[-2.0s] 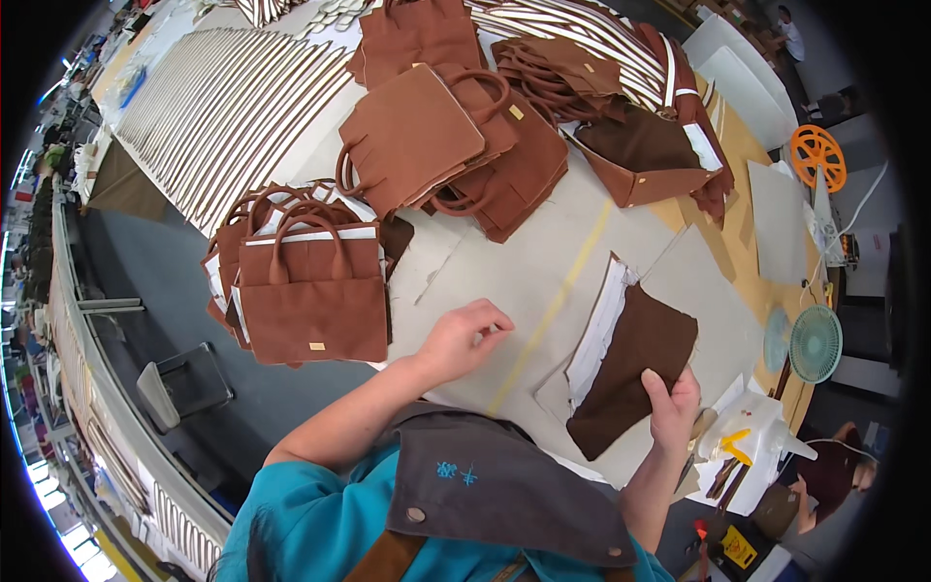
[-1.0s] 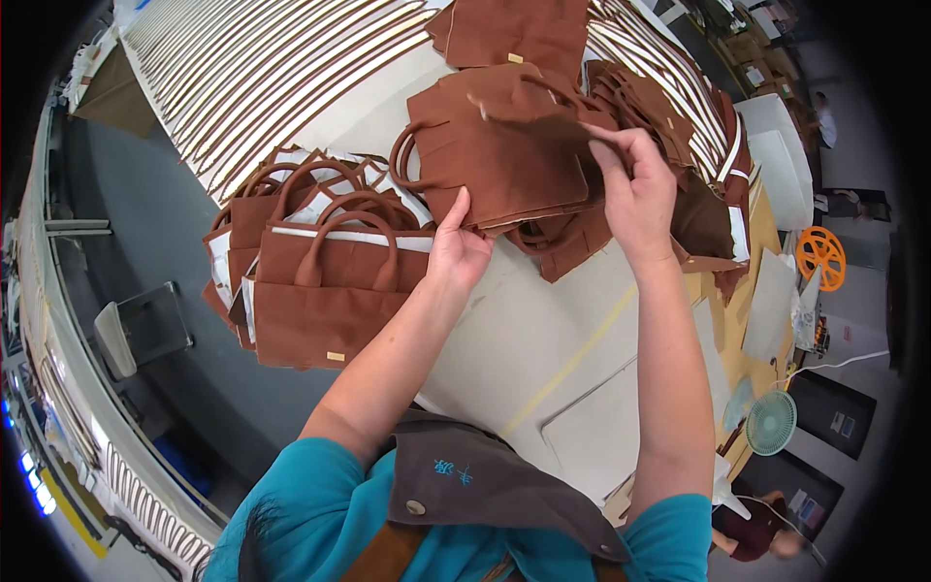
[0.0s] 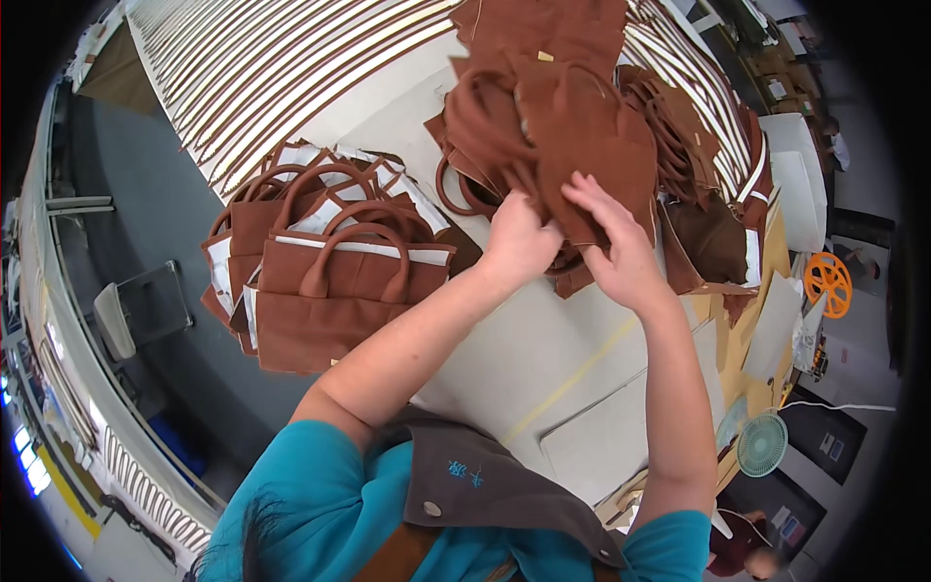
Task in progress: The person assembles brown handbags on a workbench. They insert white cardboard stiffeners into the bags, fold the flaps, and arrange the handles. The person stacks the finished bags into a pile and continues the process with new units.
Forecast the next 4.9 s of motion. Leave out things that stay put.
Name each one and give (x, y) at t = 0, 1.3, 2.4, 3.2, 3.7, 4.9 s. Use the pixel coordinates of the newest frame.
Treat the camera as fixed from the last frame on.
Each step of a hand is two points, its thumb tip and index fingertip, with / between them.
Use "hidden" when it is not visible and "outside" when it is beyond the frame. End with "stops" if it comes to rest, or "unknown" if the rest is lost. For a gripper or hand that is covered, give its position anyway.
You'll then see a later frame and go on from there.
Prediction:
dark brown bag panel with white strip: hidden hidden (655, 140) (654, 141) hidden (732, 403)
small stack of brown handbag panels: (567, 145) (598, 108) (687, 122) (683, 122) (601, 136) (765, 394)
left hand: (564, 219)/(566, 208) (525, 225)/(519, 215) (611, 213)/(619, 198) (604, 210)/(612, 201) (510, 201)/(509, 190) (541, 245)/(554, 220)
right hand: (596, 239)/(572, 192) (627, 186)/(631, 167) (676, 190)/(668, 173) (675, 194)/(669, 177) (624, 199)/(634, 176) (770, 440)/(776, 437)

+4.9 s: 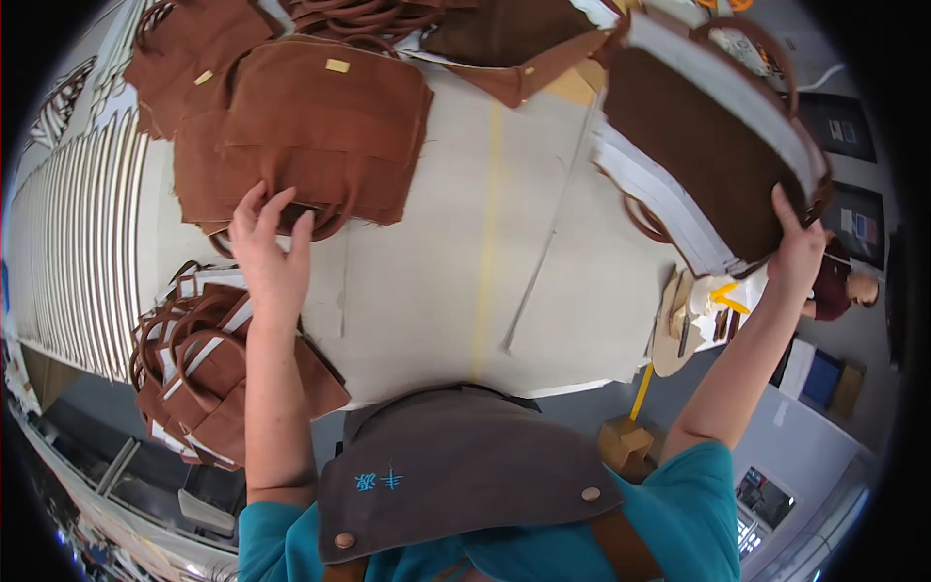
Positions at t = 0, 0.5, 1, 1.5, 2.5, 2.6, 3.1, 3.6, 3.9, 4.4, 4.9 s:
small stack of brown handbag panels: (720, 131) (631, 240) stops
thick stack of brown handbag panels: (327, 131) (327, 131) (328, 119) (298, 109) (294, 108) (293, 108) (313, 121) (314, 120) (328, 123) (300, 100) (293, 95)
left hand: (306, 218)/(291, 191) (334, 238)/(338, 201) (305, 203)/(305, 187) (219, 179)/(245, 167) (228, 168)/(257, 159) (228, 169)/(257, 159) (271, 193)/(283, 178) (264, 194)/(276, 171) (329, 226)/(328, 159) (278, 156)/(276, 146) (258, 145)/(261, 146)
right hand: (773, 183)/(779, 173) (594, 297)/(603, 270) (393, 161)/(392, 135) (304, 120)/(343, 80) (321, 101)/(323, 83) (323, 102)/(325, 85) (420, 137)/(421, 122) (393, 180)/(394, 189) (386, 157)/(394, 166) (349, 125)/(348, 102) (309, 129)/(321, 92)

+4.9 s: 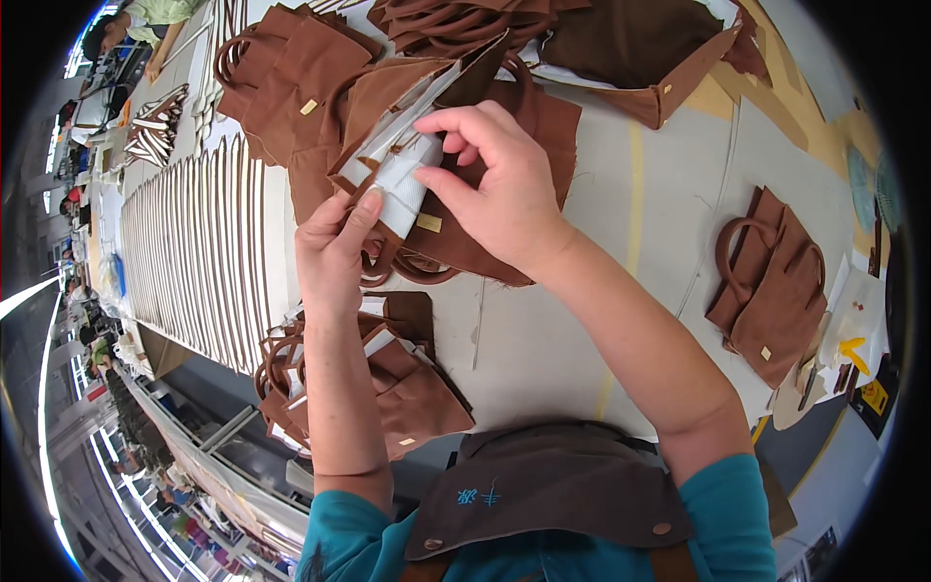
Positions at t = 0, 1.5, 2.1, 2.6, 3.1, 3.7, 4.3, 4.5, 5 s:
thick stack of brown handbag panels: (404, 134) (416, 144) (443, 151) (450, 131) (446, 130) (456, 138) (438, 135) (411, 137) (388, 141)
left hand: (373, 195)/(379, 192) (370, 205)/(377, 213) (425, 251)/(419, 226) (463, 198)/(473, 139) (448, 177)/(452, 134) (464, 106)/(453, 113) (420, 96)/(418, 106) (384, 81)/(388, 88) (349, 91)/(356, 99)
right hand: (426, 180)/(431, 140) (563, 209)/(567, 195) (538, 187)/(553, 188) (480, 164)/(491, 167) (486, 120)/(506, 109) (494, 111)/(510, 94) (474, 93)/(483, 38) (448, 83)/(429, 33) (405, 49)/(400, 36)

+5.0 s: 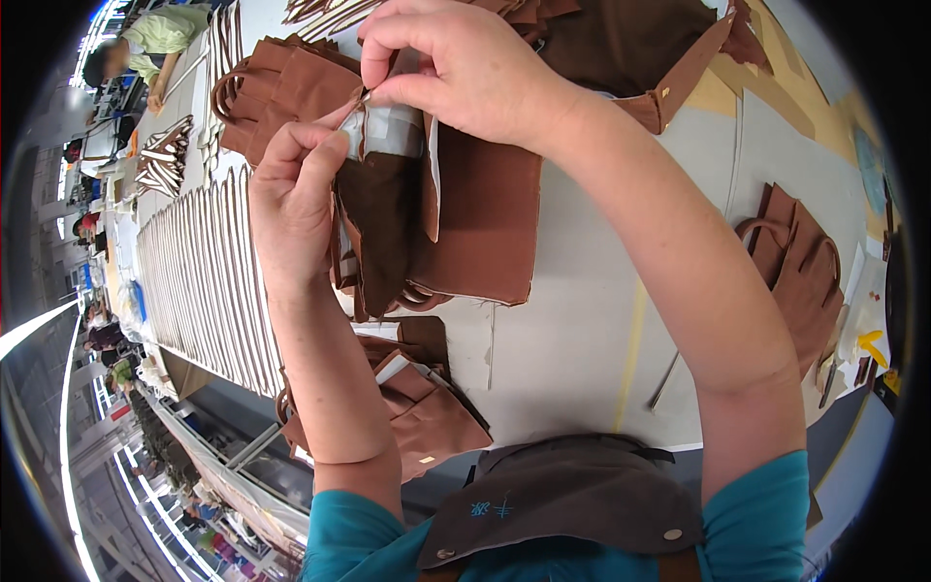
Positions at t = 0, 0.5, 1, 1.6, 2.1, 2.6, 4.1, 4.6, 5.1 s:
thick stack of brown handbag panels: (378, 182) (395, 175) (385, 183) (372, 195) (362, 183) (373, 193) (297, 208) (309, 211) (303, 228)
left hand: (335, 135)/(343, 142) (338, 157)/(344, 160) (315, 174)/(322, 177) (403, 240)/(326, 173) (330, 204)/(302, 133) (311, 210)/(346, 151) (290, 224)/(274, 195) (315, 247)/(299, 214) (309, 269)/(294, 238)
right hand: (384, 87)/(378, 73) (574, 140)/(572, 132) (474, 181)/(479, 137) (377, 187)/(407, 114) (354, 191)/(395, 105) (456, 181)/(470, 123) (341, 262)/(317, 230) (374, 257)/(352, 242) (365, 284)/(358, 275)

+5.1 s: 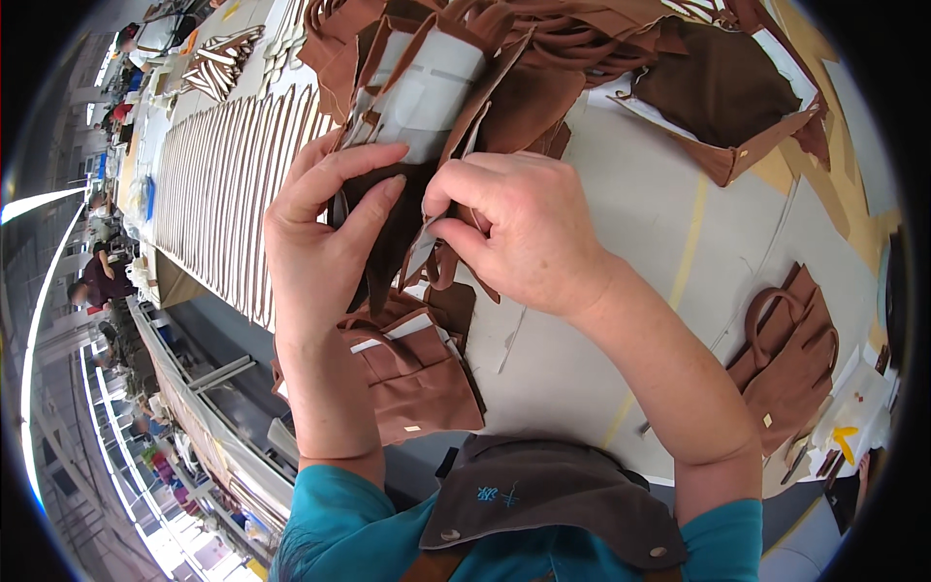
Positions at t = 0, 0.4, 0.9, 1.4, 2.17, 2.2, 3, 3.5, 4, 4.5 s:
thick stack of brown handbag panels: (407, 145) (416, 152) (440, 155) (408, 171) (544, 218) (542, 218) (645, 384) (671, 411) (648, 426) (696, 428)
left hand: (394, 191)/(393, 152) (398, 186)/(406, 149) (422, 174)/(437, 143) (374, 216)/(375, 183) (464, 226)/(435, 175) (464, 216)/(426, 162) (573, 473)/(614, 397) (603, 454)/(619, 399) (588, 502)/(585, 410) (660, 551)/(678, 447)
right hand: (450, 224)/(451, 211) (480, 235)/(483, 220) (537, 214)/(575, 236) (594, 252)/(604, 250) (594, 287)/(606, 253) (596, 289)/(609, 252) (707, 376)/(708, 337) (721, 402)/(716, 366) (703, 409)/(699, 370) (711, 385)/(703, 357)

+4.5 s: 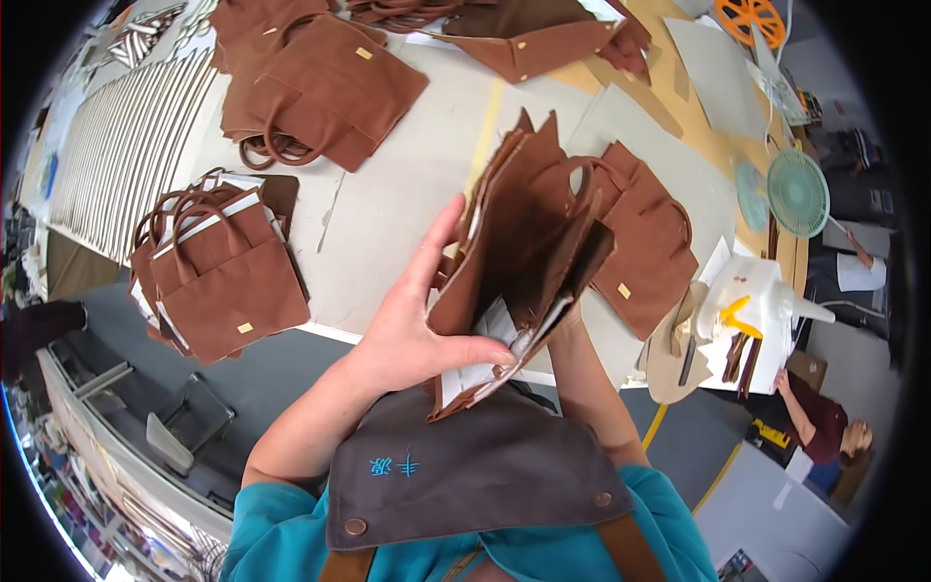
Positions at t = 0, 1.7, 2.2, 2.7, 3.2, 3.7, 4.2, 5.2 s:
thick stack of brown handbag panels: (516, 262) (464, 185) (427, 170) (444, 203) (418, 266) (407, 259) (442, 246) (445, 237)
left hand: (505, 363)/(455, 200) (487, 299)/(508, 229) (498, 274)/(490, 179) (415, 294)/(383, 196) (366, 321)/(324, 251) (350, 307)/(351, 280) (214, 289)/(170, 277) (214, 328)/(198, 323)

